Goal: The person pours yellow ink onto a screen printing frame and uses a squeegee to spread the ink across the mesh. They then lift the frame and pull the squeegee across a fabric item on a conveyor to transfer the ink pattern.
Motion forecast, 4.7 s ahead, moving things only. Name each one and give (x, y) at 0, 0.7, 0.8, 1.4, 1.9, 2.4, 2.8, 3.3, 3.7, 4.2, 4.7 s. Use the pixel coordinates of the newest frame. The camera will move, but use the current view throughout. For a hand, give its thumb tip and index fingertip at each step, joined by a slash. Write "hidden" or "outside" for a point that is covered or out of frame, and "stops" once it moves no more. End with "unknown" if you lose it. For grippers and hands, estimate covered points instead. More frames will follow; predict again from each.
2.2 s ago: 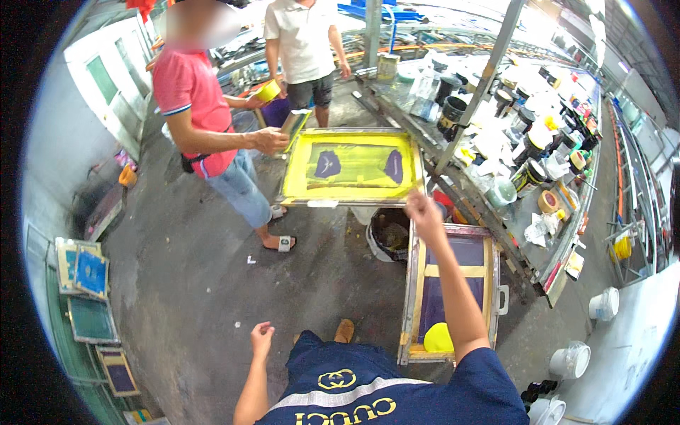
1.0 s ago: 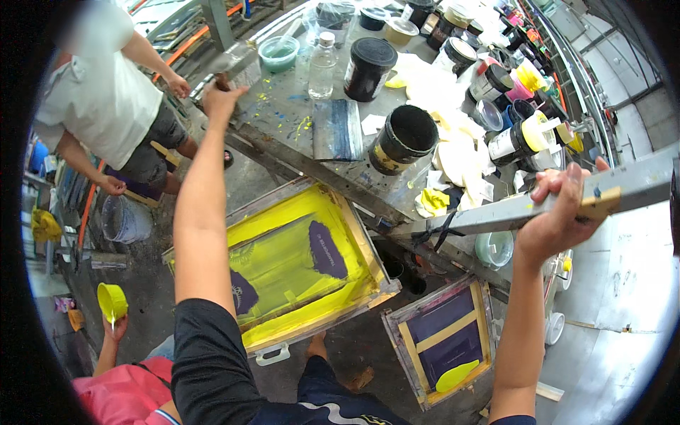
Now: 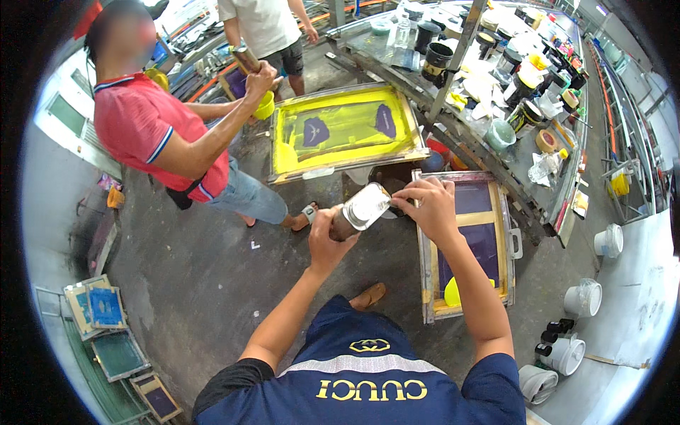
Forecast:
rectangular metal can: (360, 210) (372, 348) (402, 355) (503, 300) (511, 291) (516, 295) (517, 292) (519, 294) (516, 294) stops
small thin stick: (389, 202) (415, 311) (440, 312) (485, 403) (495, 379) (499, 377) (492, 387) stops
left hand: (357, 231)/(340, 211) (354, 339)/(346, 315) (373, 340)/(370, 316) (464, 277)/(475, 264) (476, 267)/(485, 256) (484, 270)/(492, 261) (485, 270)/(495, 260) (488, 274)/(501, 260) (481, 279)/(498, 262) (483, 278)/(496, 267) (485, 268)/(493, 259)
right hand: (395, 201)/(400, 198) (422, 314)/(426, 308) (446, 315)/(449, 310) (485, 404)/(482, 407) (497, 381)/(495, 381) (501, 379)/(499, 380) (495, 389)/(492, 390) stops

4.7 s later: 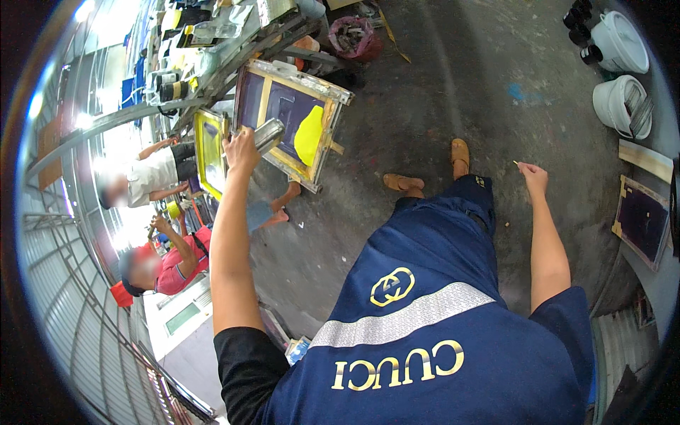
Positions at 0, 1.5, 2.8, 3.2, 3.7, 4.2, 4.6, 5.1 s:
rectangular metal can: (262, 138) (260, 155) (268, 149) (268, 144) (267, 145) (258, 143) (269, 134) (268, 163)
small thin stick: (515, 163) (517, 157) (498, 137) (513, 153) (513, 149) (513, 143) (512, 151) (510, 141)
left hand: (251, 147)/(249, 134) (253, 167)/(248, 156) (257, 162)/(256, 153) (259, 157)/(255, 147) (258, 158)/(253, 146) (250, 154)/(245, 144) (262, 148)/(256, 135) (260, 178)/(256, 165)
right hand: (520, 163)/(522, 166) (521, 157)/(523, 161) (502, 137)/(505, 140) (516, 151)/(519, 153) (517, 148)/(519, 151) (516, 143)/(520, 147) (515, 150)/(519, 152) (515, 140)/(518, 143)

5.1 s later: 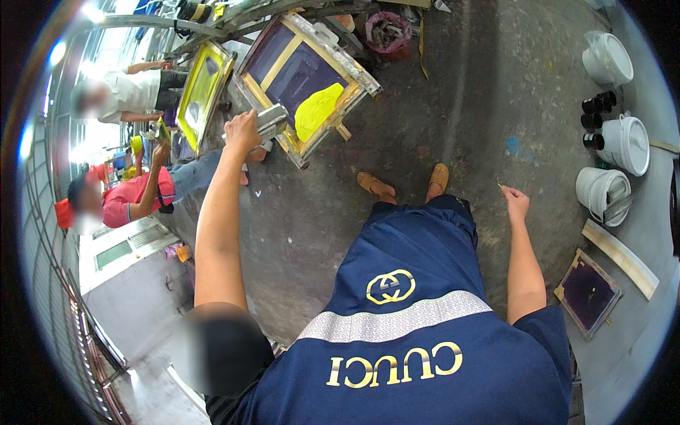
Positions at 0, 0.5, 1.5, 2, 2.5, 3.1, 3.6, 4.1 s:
rectangular metal can: (267, 121) (278, 98) (289, 92) (268, 100) (273, 100) (284, 90) (271, 113) (292, 96)
small thin stick: (499, 186) (501, 186) (500, 180) (503, 184) (502, 173) (509, 182) (512, 191) (501, 161)
left hand: (253, 133)/(254, 118) (265, 110)/(263, 95) (273, 103)/(273, 92) (254, 113)/(252, 101) (257, 110)/(258, 100) (268, 96)/(270, 86) (258, 121)/(258, 111) (281, 110)/(277, 97)
right hand: (504, 187)/(505, 190) (505, 187)/(506, 190) (505, 181)/(506, 184) (507, 185)/(508, 187) (507, 174)/(508, 177) (513, 184)/(514, 185) (515, 191)/(516, 194) (505, 161)/(506, 162)

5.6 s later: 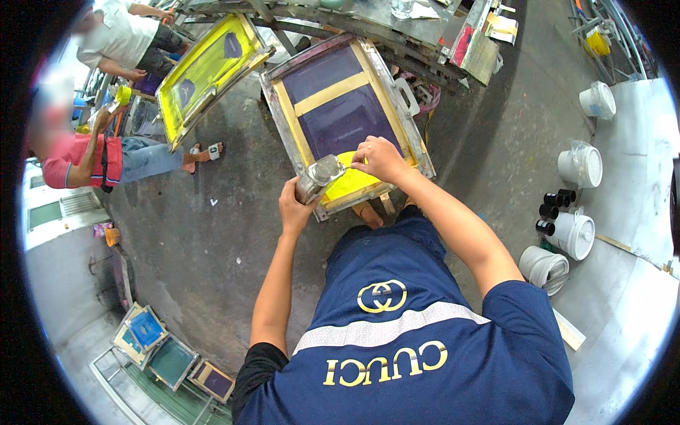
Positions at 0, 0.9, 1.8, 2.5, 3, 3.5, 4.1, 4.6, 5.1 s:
rectangular metal can: (320, 177) (269, 53) outside hidden hidden hidden hidden hidden hidden
red-bladed squeegee: (475, 53) (475, 53) (475, 53) (423, 70) (308, 168) (333, 164) (366, 173) (365, 167) (345, 180)
left hand: (319, 196)/(301, 179) (276, 58)/(257, 55) outside (394, 71)/(388, 35) (317, 180)/(307, 177) (333, 186)/(326, 173) (355, 189)/(361, 169) (354, 188)/(359, 166) (333, 202)/(332, 187)
right hand: (353, 167)/(358, 164) (452, 161)/(451, 155) (528, 90)/(523, 94) (451, 91)/(447, 72) (387, 123)/(387, 108) (428, 127)/(431, 122) (420, 130)/(416, 132) stops

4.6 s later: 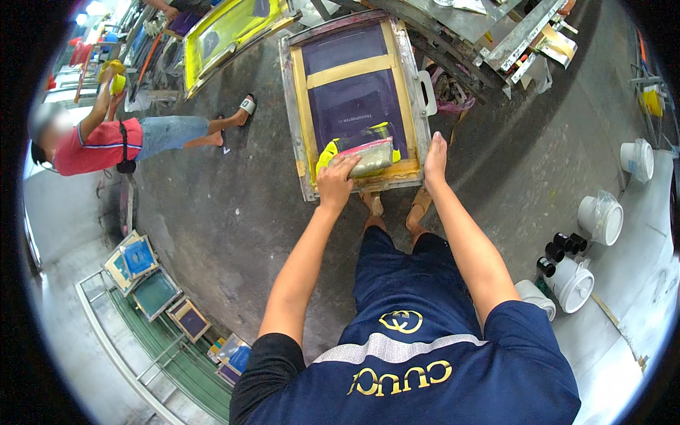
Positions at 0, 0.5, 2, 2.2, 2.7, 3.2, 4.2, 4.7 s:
red-bladed squeegee: (364, 158) (339, 167) (365, 143) (368, 169) (366, 176) (317, 147) (347, 122) (360, 143)
left hand: (349, 177)/(358, 156) (321, 186)/(324, 171) (347, 162)/(354, 142) (350, 181)/(363, 162) (351, 195)/(361, 175) (311, 167)/(309, 157) (350, 144)/(345, 135) (341, 158)/(351, 139)

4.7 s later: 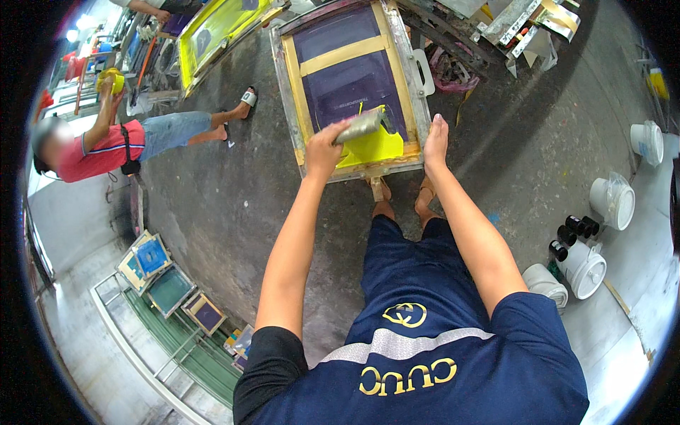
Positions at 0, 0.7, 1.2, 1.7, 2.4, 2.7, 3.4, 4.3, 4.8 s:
red-bladed squeegee: (358, 127) (367, 156) (366, 178) (336, 122) (363, 145) (363, 145) (363, 160) (295, 126) (303, 130)
left hand: (340, 144)/(348, 124) (350, 174)/(362, 151) (354, 194)/(364, 176) (343, 138)/(339, 134) (348, 166)/(351, 145) (350, 163)/(358, 142) (352, 176)/(361, 156) (290, 128)/(292, 132) (285, 128)/(303, 132)
right hand: (439, 115)/(436, 116) (438, 118)/(436, 117) (437, 115)/(436, 116) (439, 115)/(438, 115) (439, 117)/(436, 118) (440, 116)/(438, 116) (441, 117)/(440, 117) (447, 96)/(451, 97) (437, 58)/(438, 59)

